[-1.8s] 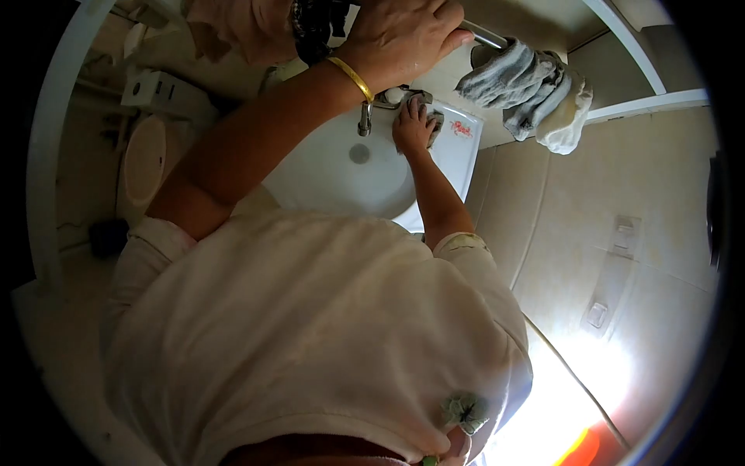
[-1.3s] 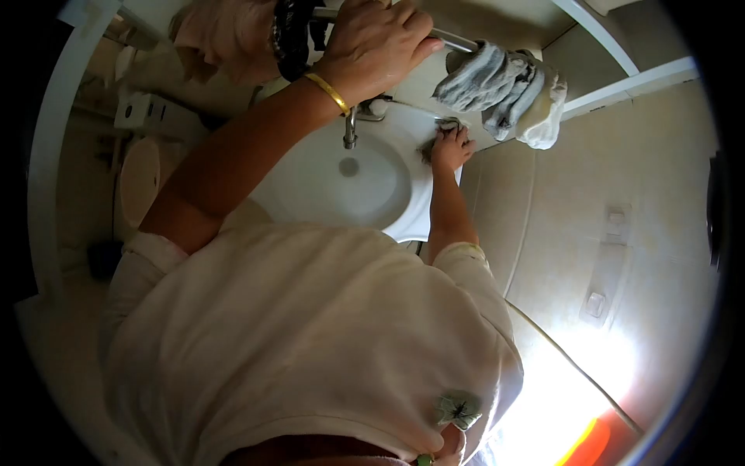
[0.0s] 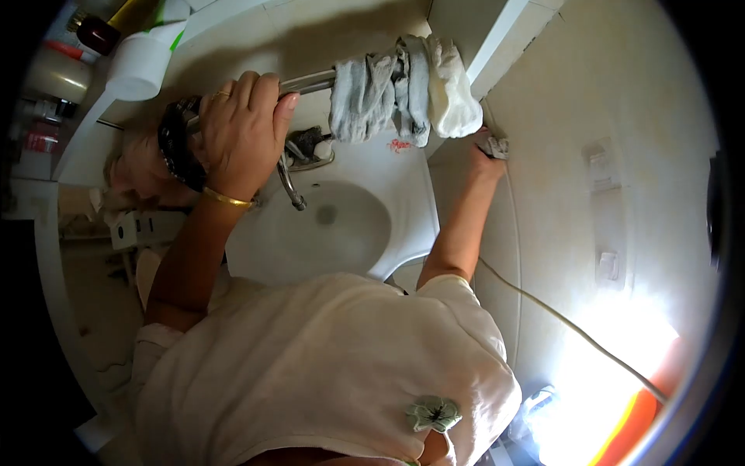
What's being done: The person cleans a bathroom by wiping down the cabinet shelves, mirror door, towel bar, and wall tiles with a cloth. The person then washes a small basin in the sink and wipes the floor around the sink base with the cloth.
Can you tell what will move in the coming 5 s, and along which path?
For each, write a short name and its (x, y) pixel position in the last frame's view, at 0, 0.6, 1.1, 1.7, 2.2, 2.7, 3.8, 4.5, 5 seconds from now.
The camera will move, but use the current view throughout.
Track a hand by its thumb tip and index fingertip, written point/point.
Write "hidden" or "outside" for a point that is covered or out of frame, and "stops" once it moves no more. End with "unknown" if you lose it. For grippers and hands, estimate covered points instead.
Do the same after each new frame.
grey cleaning cloth: (495, 147) (509, 202) hidden hidden hidden hidden outside hidden hidden
left hand: (298, 95)/(274, 93) (294, 96)/(269, 99) (288, 102)/(264, 101) (281, 107)/(258, 103) (279, 109)/(260, 106) (279, 110)/(261, 104) (280, 110)/(256, 105) (284, 108)/(261, 105) (286, 106)/(263, 101)
right hand: (506, 138)/(500, 122) (517, 205)/(521, 189) unknown

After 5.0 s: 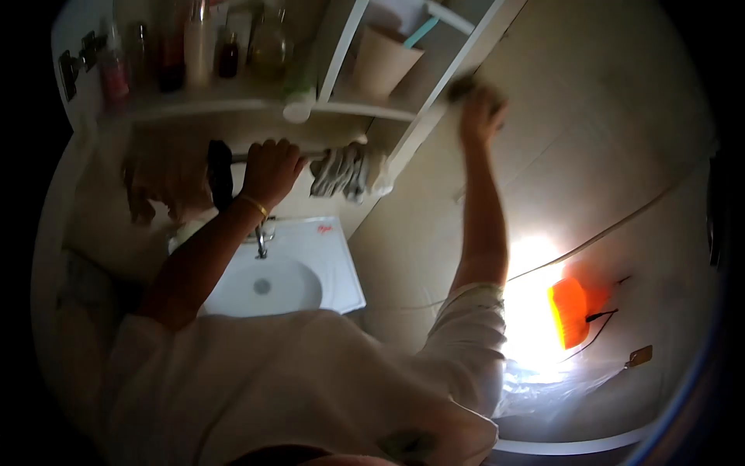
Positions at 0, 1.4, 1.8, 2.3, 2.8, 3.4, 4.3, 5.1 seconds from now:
grey cleaning cloth: (468, 89) (398, 245) (408, 170) (467, 251) (443, 311) (466, 323) (478, 375) (710, 253)
right hand: (471, 106)/(478, 90) (396, 259)/(397, 247) (409, 193)/(413, 178) (453, 263)/(463, 253) (436, 325)/(452, 312) (451, 308)/(461, 295) (471, 389)/(489, 377) unknown

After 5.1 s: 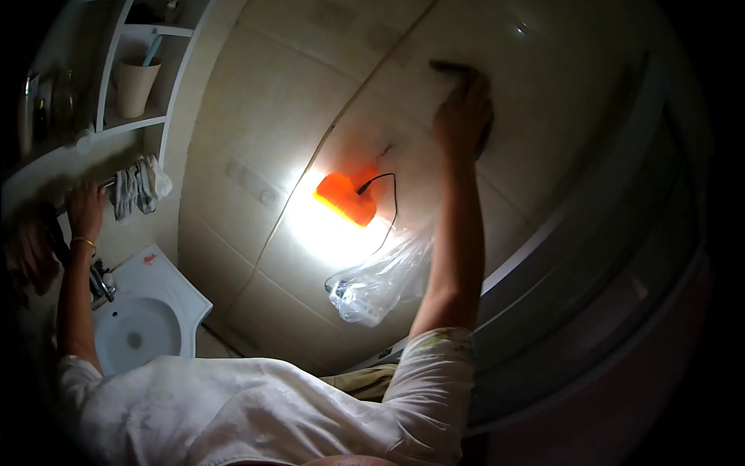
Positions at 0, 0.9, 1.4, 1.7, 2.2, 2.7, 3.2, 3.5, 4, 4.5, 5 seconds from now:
grey cleaning cloth: (468, 84) (445, 49) (555, 156) (485, 203) (492, 231) (434, 303) (338, 297) (299, 292) (322, 271) (288, 304) (312, 299)
left hand: (100, 188)/(91, 186) (100, 192)/(91, 190) (100, 189)/(91, 191) (102, 186)/(92, 191) (103, 186)/(90, 188) (104, 184)/(90, 188) (104, 186)/(90, 189) (104, 184)/(90, 185) (101, 192)/(88, 195) (101, 194)/(92, 189) (195, 368)/(180, 344)
right hand: (454, 98)/(470, 74) (446, 56)/(445, 28) (571, 156)/(576, 165) (515, 194)/(536, 213) (481, 218)/(500, 217) (413, 294)/(436, 294) (358, 299)/(369, 308) (307, 288)/(296, 287) (321, 266)/(302, 261) (303, 293)/(287, 287) (302, 316)/(303, 299)

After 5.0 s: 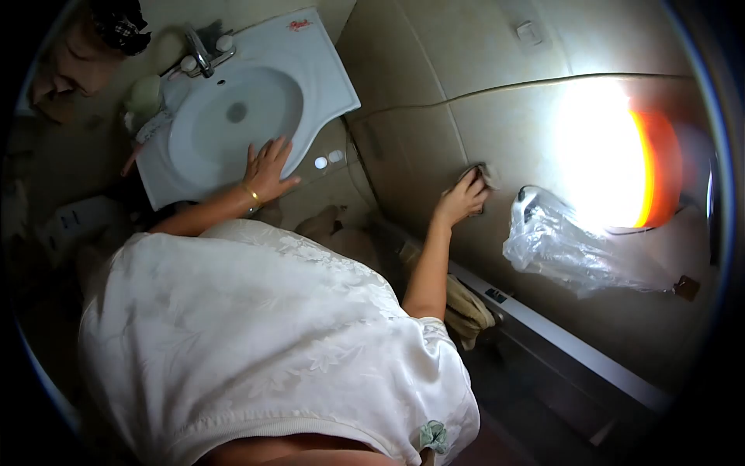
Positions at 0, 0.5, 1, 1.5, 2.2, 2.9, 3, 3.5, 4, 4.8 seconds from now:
grey cleaning cloth: (483, 178) (435, 104) (466, 176) (468, 175) (444, 95) (398, 136) (402, 86) (393, 38) (378, 40) (312, 134)
left hand: (292, 178)/(288, 143) (283, 175)/(282, 142) (284, 174)/(285, 142) (285, 174)/(286, 142) (285, 174)/(285, 141) (284, 178)/(277, 147) (281, 180)/(272, 150) (266, 186)/(252, 161) (257, 185)/(246, 163) (258, 225)/(260, 213)
right hand: (458, 186)/(473, 170) (435, 121)/(443, 105) (459, 190)/(464, 173) (459, 189)/(465, 179) (442, 119)/(444, 102) (403, 140)/(402, 125) (409, 93)/(407, 78) (399, 51)/(399, 38) (379, 57)/(382, 42) (316, 130)/(314, 120)

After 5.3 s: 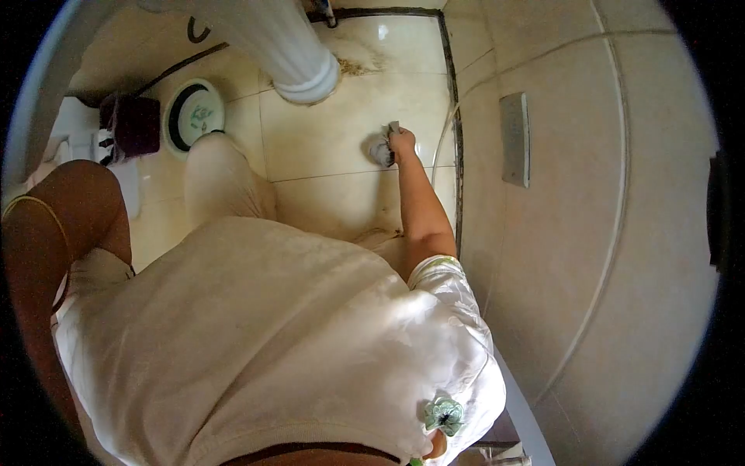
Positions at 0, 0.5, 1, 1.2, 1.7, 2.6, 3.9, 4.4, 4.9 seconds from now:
grey cleaning cloth: (384, 148) (389, 156) (392, 145) (413, 149) (495, 132) (594, 234) (488, 91) (606, 47) (539, 63)
right hand: (388, 135)/(385, 130) (392, 140)/(391, 136) (399, 136)/(405, 126) (404, 155)/(410, 152) (493, 142)/(504, 126) (588, 238)/(611, 236) (565, 180)/(603, 168) (651, 246)/(673, 271) (646, 259)/(670, 281)

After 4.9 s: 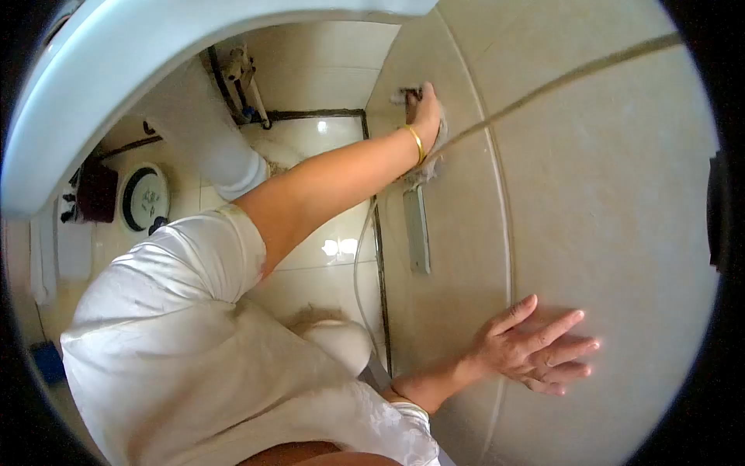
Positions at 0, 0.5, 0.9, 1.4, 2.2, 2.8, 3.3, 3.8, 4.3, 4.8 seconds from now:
grey cleaning cloth: (426, 146) (379, 78) (403, 124) (401, 202) (394, 176) (380, 142) (394, 129) (393, 114) (409, 10) (364, 60)
left hand: (425, 85)/(413, 91) (355, 58)/(373, 58) (397, 86)/(410, 96) (415, 181)/(415, 193) (396, 176)/(386, 182) (380, 134)/(384, 131) (403, 118)/(397, 123) (385, 109)/(383, 102) (397, 28)/(407, 16) (349, 61)/(360, 56)
right hand: (537, 301)/(582, 311) (535, 319)/(560, 308) (530, 314)/(549, 305) (539, 318)/(564, 317) (538, 318)/(565, 317) (531, 312)/(568, 317) stops

